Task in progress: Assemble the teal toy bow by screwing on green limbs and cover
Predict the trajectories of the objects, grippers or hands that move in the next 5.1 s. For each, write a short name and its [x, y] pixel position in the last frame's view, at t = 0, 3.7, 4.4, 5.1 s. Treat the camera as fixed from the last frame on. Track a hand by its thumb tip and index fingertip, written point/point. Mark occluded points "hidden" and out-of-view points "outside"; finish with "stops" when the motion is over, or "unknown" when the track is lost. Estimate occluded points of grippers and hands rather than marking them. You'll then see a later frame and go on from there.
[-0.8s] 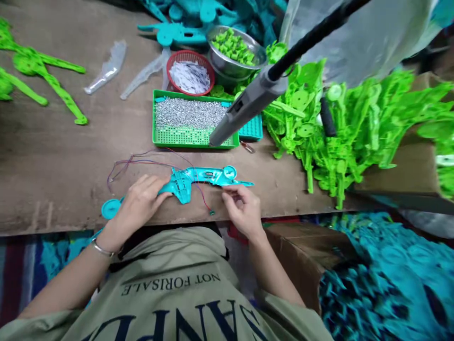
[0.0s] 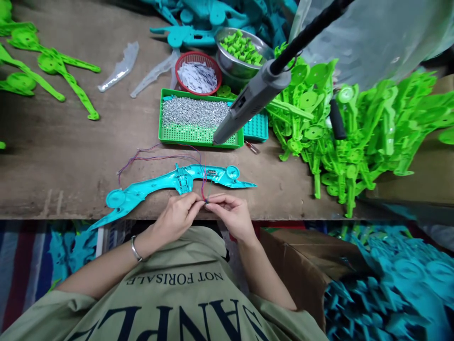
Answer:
thin red and blue wire harness: [177, 157] [194, 173] [217, 183] [197, 177]
right hand: [205, 205]/[207, 201] [273, 185]/[267, 191] [178, 216]/[163, 186] [212, 172]/[210, 176]

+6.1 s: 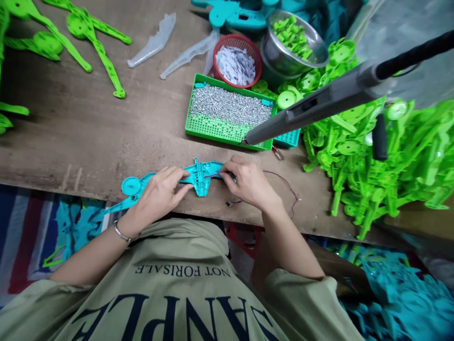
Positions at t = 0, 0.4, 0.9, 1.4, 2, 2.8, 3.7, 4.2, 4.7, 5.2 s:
left hand: [189, 182]/[189, 179] [190, 178]/[193, 179] [191, 171]/[191, 177] [188, 175]/[191, 178] [181, 175]/[183, 181] [168, 177]/[172, 181] [148, 176]/[149, 179] [121, 172]/[117, 171] [123, 170]/[120, 170] [97, 158]/[78, 162]
right hand: [222, 173]/[220, 175] [218, 173]/[215, 175] [219, 173]/[216, 175] [212, 174]/[208, 176] [216, 176]/[210, 177] [213, 175]/[211, 159] [225, 171]/[217, 168] [237, 172]/[234, 173] [246, 194]/[243, 195] [241, 178]/[229, 173]

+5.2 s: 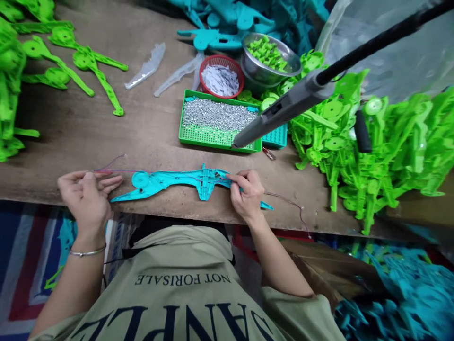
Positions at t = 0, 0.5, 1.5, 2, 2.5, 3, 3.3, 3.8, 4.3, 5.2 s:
teal toy bow body: [205, 182] [211, 181] [235, 181] stops
thin red and blue wire harness: [214, 176] [218, 176] [228, 165] [235, 164] [245, 164] [248, 165] [249, 165] [250, 166] [241, 169] [232, 170]
green plastic bow limb: [100, 77] [100, 77] [92, 75] [104, 116] [148, 183] [149, 176] [147, 172] [140, 170] [137, 170] [138, 174]
left hand: [99, 169]/[82, 175] [96, 179]/[78, 174] [122, 88]/[108, 93] [97, 147]/[95, 139] [122, 174]/[138, 175] [128, 165]/[147, 165] [135, 166]/[153, 158] [167, 199]/[169, 174] [151, 175]/[153, 178] [138, 175]/[143, 170]
right hand: [235, 180]/[223, 176] [241, 178]/[231, 179] [183, 159]/[172, 154] [190, 159]/[183, 156] [201, 161]/[196, 158] [204, 162]/[197, 159] [204, 161]/[197, 158] [198, 164]/[191, 159] [164, 173]/[151, 159] [147, 168]/[155, 172]

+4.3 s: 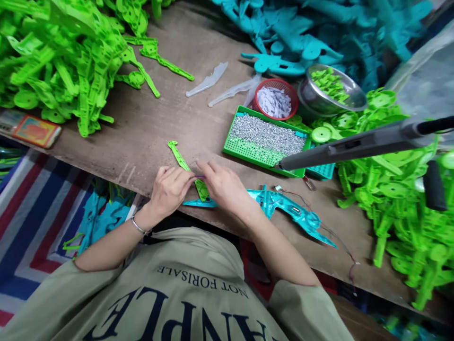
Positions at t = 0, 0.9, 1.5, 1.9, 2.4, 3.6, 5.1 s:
thin red and blue wire harness: [287, 193] [279, 192] [277, 191] [280, 194] stops
left hand: [195, 176]/[193, 179] [185, 173]/[185, 169] [184, 176]/[176, 166] [195, 182]/[188, 172] [198, 183]/[186, 176] [196, 185]/[187, 170] [191, 173]/[183, 162]
right hand: [204, 177]/[195, 161] [193, 169]/[197, 174] [194, 176]/[196, 181] [196, 179]/[196, 183] [197, 184]/[193, 184] [199, 170]/[192, 164] [186, 166]/[176, 160]

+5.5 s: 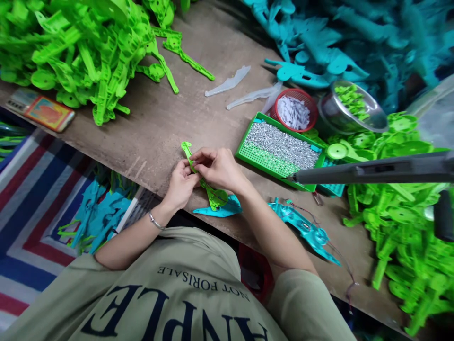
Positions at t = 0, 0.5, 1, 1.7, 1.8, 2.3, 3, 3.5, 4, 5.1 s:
right hand: [198, 167]/[187, 162] [197, 154]/[184, 153] [202, 162]/[184, 162] [193, 164]/[179, 165] [194, 163]/[178, 162] [196, 162]/[182, 157] [196, 162]/[186, 151] [198, 160]/[187, 150] [194, 161]/[185, 155] [198, 160]/[189, 152]

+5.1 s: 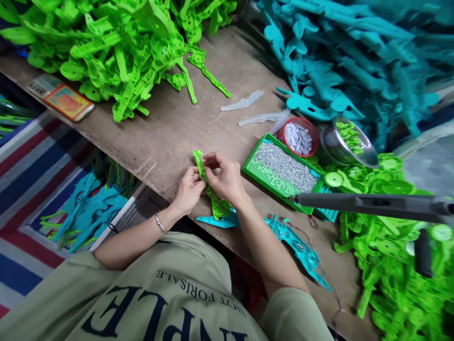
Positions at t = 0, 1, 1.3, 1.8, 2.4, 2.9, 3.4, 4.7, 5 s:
green plastic bow limb: [207, 186] [207, 187] [206, 187] [200, 166] [207, 187] stops
left hand: [210, 181]/[204, 171] [208, 182]/[204, 171] [210, 182]/[204, 171] [207, 179]/[201, 176] [210, 180]/[201, 172] [217, 197]/[204, 172] stops
right hand: [208, 169]/[201, 160] [207, 169]/[199, 165] [207, 170]/[200, 162] [199, 181]/[193, 174] [228, 194]/[221, 188] [219, 208]/[213, 207] [227, 214]/[224, 213] [223, 201]/[220, 204] [221, 204]/[219, 208]

